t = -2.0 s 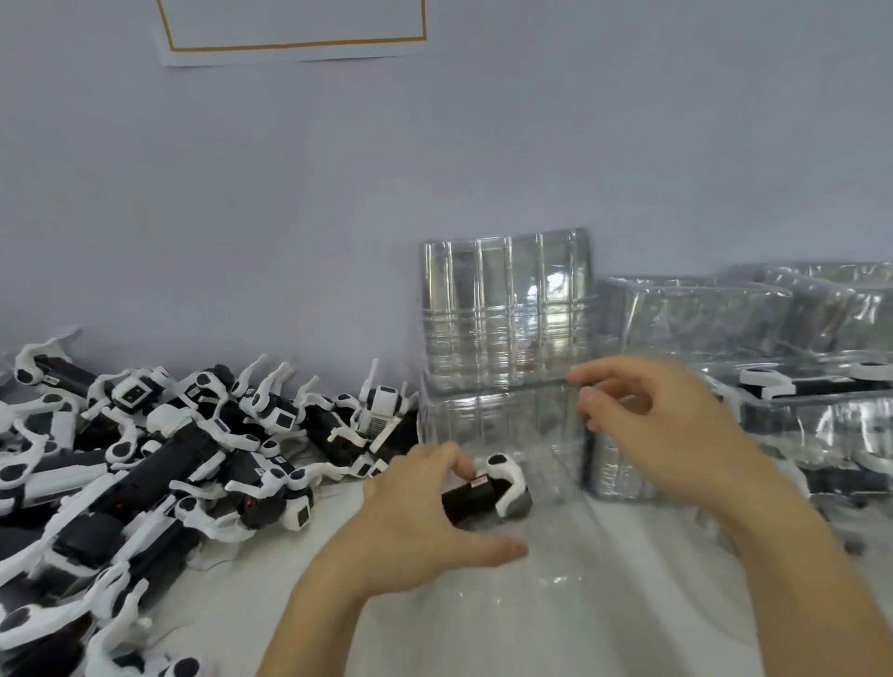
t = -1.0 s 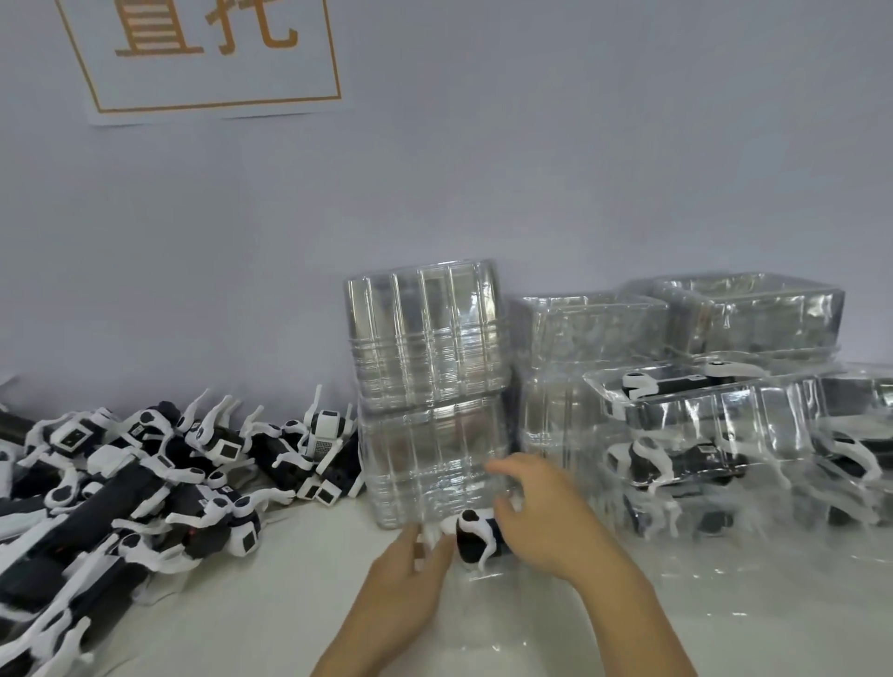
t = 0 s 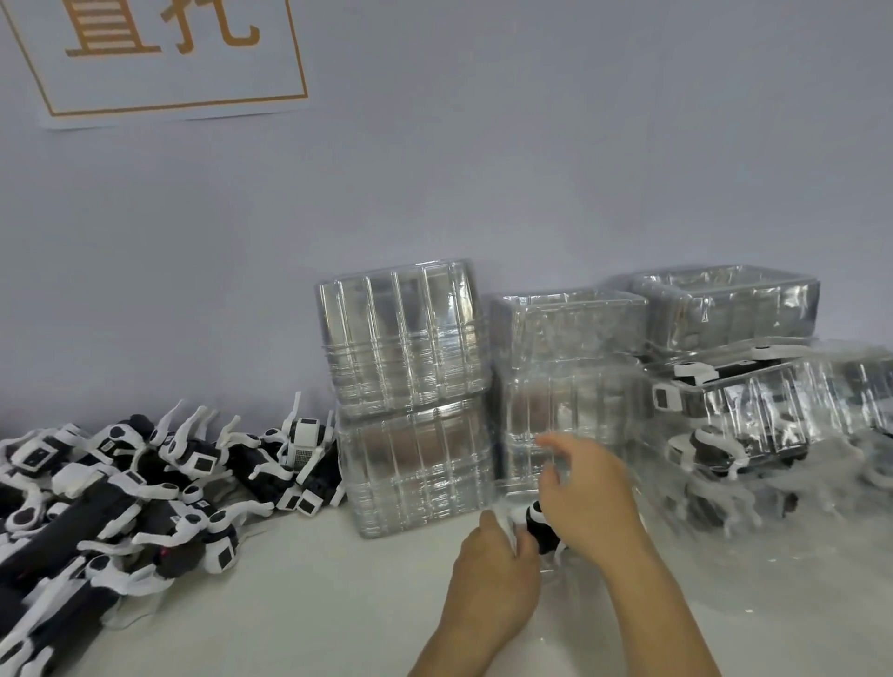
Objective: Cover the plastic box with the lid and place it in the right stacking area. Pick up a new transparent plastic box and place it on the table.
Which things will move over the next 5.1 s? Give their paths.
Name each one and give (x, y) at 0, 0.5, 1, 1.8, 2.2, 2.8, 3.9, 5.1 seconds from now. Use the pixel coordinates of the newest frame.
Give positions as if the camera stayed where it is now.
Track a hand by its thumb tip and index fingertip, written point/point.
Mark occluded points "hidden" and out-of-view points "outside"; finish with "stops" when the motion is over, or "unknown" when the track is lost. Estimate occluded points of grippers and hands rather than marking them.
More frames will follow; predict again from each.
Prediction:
clear plastic box: (572, 579) (667, 555) (706, 542) (675, 532) stops
black-and-white robot dog device: (547, 528) (652, 512) (690, 505) (670, 505) stops
nested bunch of clear plastic trays: (568, 328) (568, 328) (568, 328) (582, 316) (610, 220) (393, 357) (393, 366) (373, 387)
left hand: (520, 516)/(516, 524) (573, 508)/(553, 501) (606, 529)/(612, 509) (544, 298)/(537, 294) (538, 258)/(536, 261) (360, 401)/(368, 387) (348, 401)/(365, 387) (347, 381)/(361, 387)
right hand: (547, 461)/(532, 428) (577, 447)/(559, 415) (593, 445)/(577, 412) (579, 441)/(566, 407) (581, 391)/(569, 374) (451, 358)/(435, 354) (425, 391)/(403, 373) (408, 397)/(387, 392)

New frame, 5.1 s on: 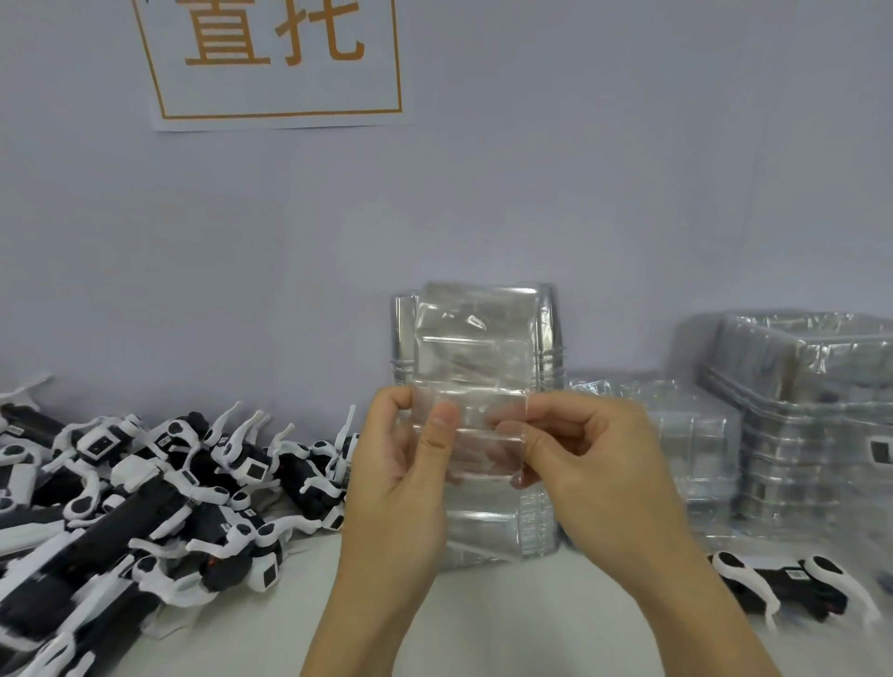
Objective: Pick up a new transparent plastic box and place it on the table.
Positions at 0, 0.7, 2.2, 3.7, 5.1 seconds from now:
nested bunch of clear plastic trays: (474, 412) (278, 373) (608, 319) stops
clear plastic box: hidden (659, 426) (610, 498) (448, 569) (450, 652)
left hand: (448, 403)/(457, 411) (242, 371)/(247, 397) (495, 251)/(512, 259) (420, 501)/(414, 501) (350, 466)/(367, 443)
right hand: (502, 427)/(485, 419) (666, 408)/(659, 407) (646, 416)/(644, 440) (504, 519)/(494, 456) (508, 522)/(508, 529)

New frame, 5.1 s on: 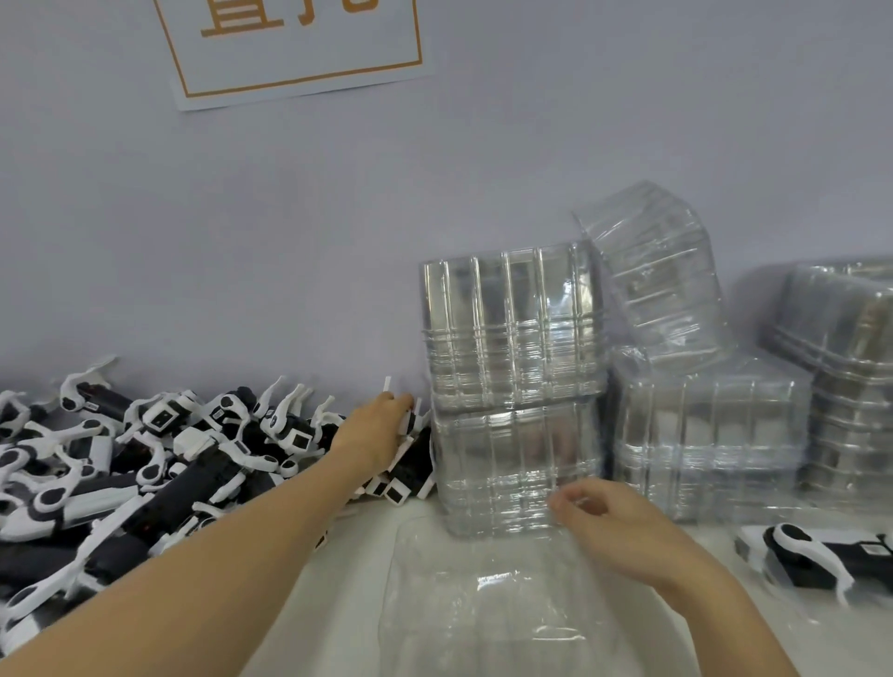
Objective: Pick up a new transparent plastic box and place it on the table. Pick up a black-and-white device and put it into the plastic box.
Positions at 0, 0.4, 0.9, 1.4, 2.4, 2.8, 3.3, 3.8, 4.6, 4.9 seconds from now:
clear plastic box: (488, 607) (488, 607) (488, 607) (488, 607) (488, 607) (473, 614) (474, 607) stops
black-and-white robot dog device: (398, 423) (377, 378) (334, 393) (420, 438) (472, 482) (463, 529) (469, 542) (473, 543) (473, 552) (472, 552)
left hand: (389, 436)/(405, 413) (372, 366)/(366, 356) (283, 399)/(293, 413) (390, 404)/(389, 417) (415, 489)/(435, 495) (427, 531)/(450, 508) (438, 514)/(455, 516) (435, 517)/(451, 505) (441, 539)/(450, 515) (441, 550)/(454, 518)
right hand: (548, 491)/(548, 497) (559, 480)/(550, 483) (557, 446)/(547, 437) (454, 498)/(447, 406) (480, 509)/(483, 497) (469, 559)/(474, 531) (478, 578)/(476, 545) (482, 574)/(482, 543) (473, 562)/(476, 542) (471, 566)/(474, 543)

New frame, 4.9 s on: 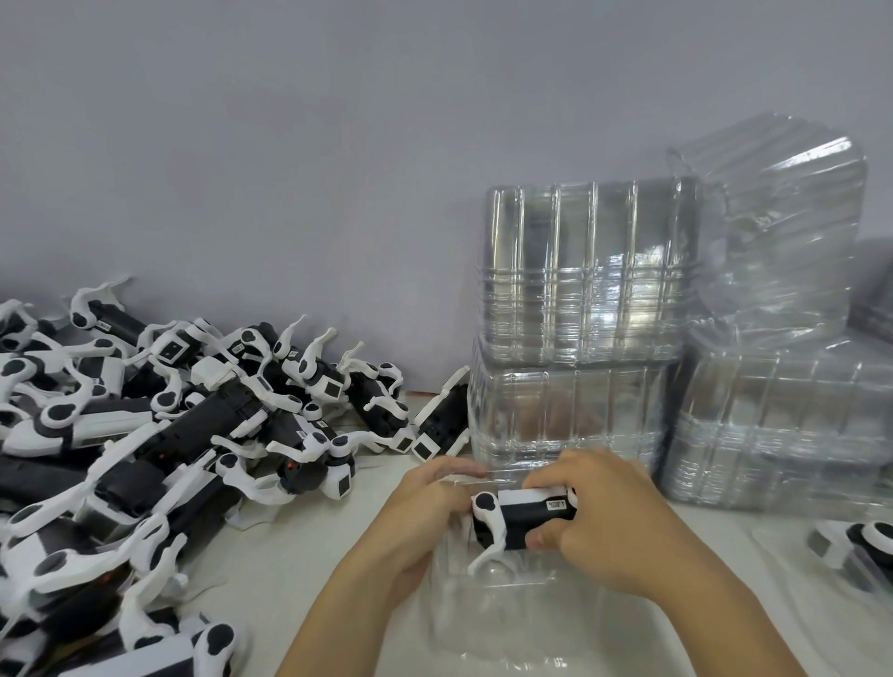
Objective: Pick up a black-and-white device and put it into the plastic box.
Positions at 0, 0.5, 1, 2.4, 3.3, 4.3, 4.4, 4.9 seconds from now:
clear plastic box: (519, 572) (533, 573) (539, 575) (541, 571) (545, 573) (531, 573) (534, 573) (543, 571)
black-and-white robot dog device: (525, 516) (518, 524) (511, 526) (538, 521) (542, 521) (531, 526) (533, 524) (539, 522)
left hand: (482, 511)/(495, 479) (474, 516)/(497, 480) (474, 512)/(496, 482) (511, 505)/(494, 473) (508, 499)/(493, 473) (483, 474)/(491, 471) (487, 480)/(490, 473) (482, 483)/(490, 472)
right hand: (516, 532)/(520, 508) (465, 525)/(468, 509) (482, 526)/(482, 523) (570, 494)/(577, 488) (578, 547)/(570, 499) (486, 529)/(469, 491) (529, 504)/(518, 478) (580, 501)/(565, 479)

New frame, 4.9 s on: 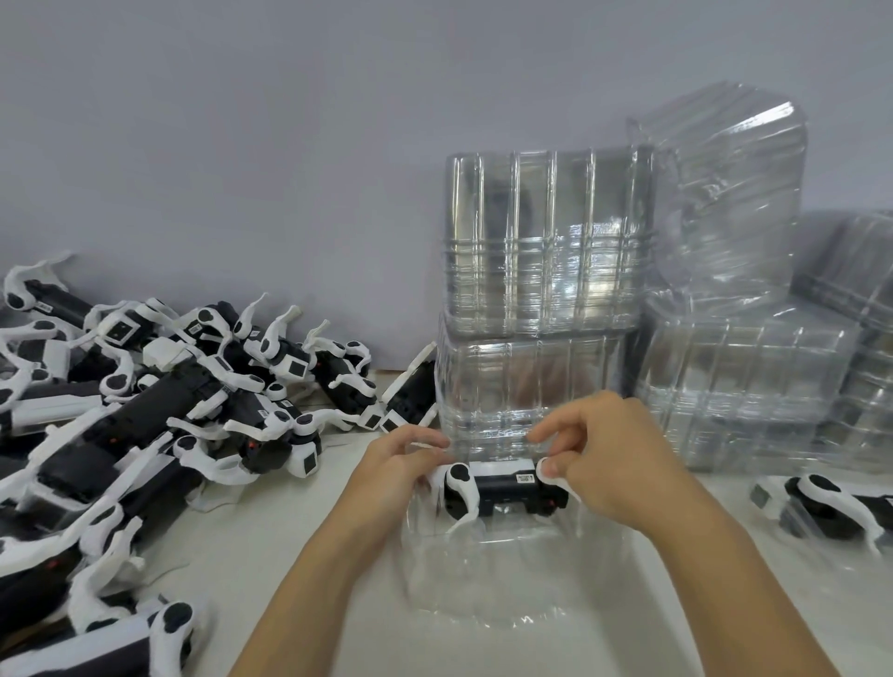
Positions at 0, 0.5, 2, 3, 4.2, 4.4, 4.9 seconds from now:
black-and-white robot dog device: (502, 490) (497, 490) (511, 490) (521, 488) (495, 483) stops
left hand: (447, 455)/(456, 444) (455, 457)/(457, 445) (514, 463)/(492, 448) (543, 486)/(511, 526) (455, 427)/(475, 419) (461, 424)/(477, 424) (458, 419)/(479, 441)
right hand: (542, 468)/(527, 447) (467, 477)/(462, 453) (520, 481)/(512, 464) (522, 458)/(514, 456) (457, 504)/(502, 439) (467, 502)/(502, 439) (469, 502)/(499, 438)

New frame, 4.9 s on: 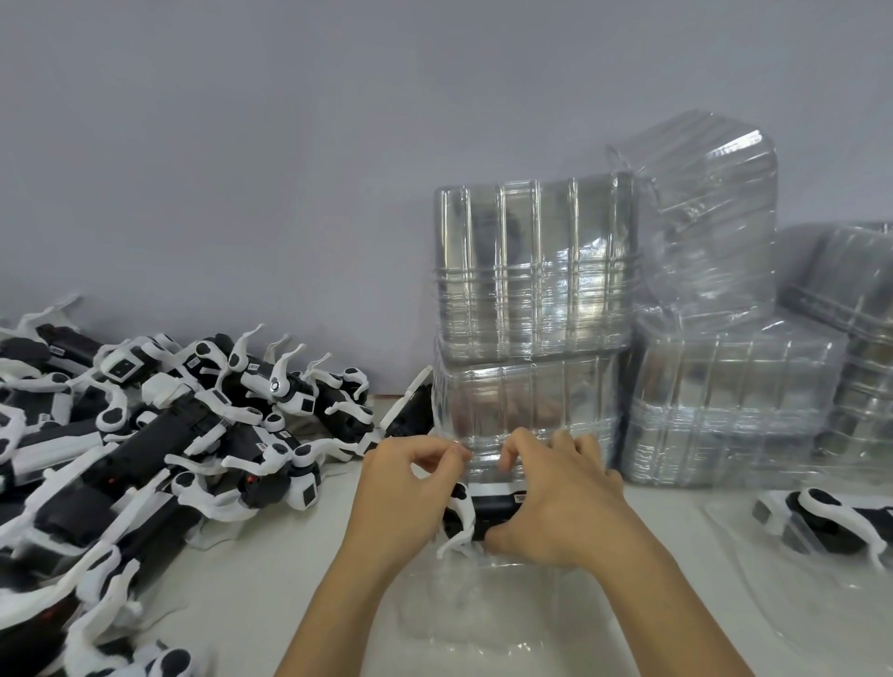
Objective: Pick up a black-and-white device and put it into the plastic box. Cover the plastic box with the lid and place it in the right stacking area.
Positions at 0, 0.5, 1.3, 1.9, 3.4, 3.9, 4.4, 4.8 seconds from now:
clear plastic box: (502, 558) (495, 559) (496, 562) (506, 561) (502, 432) (523, 428) (435, 337) (337, 350)
black-and-white robot dog device: (498, 511) (495, 514) (498, 515) (506, 515) (497, 397) (502, 412) (417, 349) (373, 329)
left hand: (455, 446)/(478, 469) (432, 449)/(460, 448) (425, 453)/(447, 443) (432, 485)/(412, 509) (417, 382)/(397, 325) (529, 550)/(528, 380) (470, 412)/(428, 317) (289, 333)/(352, 323)
right hand: (470, 531)/(498, 464) (471, 537)/(497, 469) (476, 527)/(489, 467) (521, 482)/(519, 445) (540, 385)/(551, 328) (516, 375)/(549, 328) (610, 308)/(530, 322) (427, 383)/(416, 345)

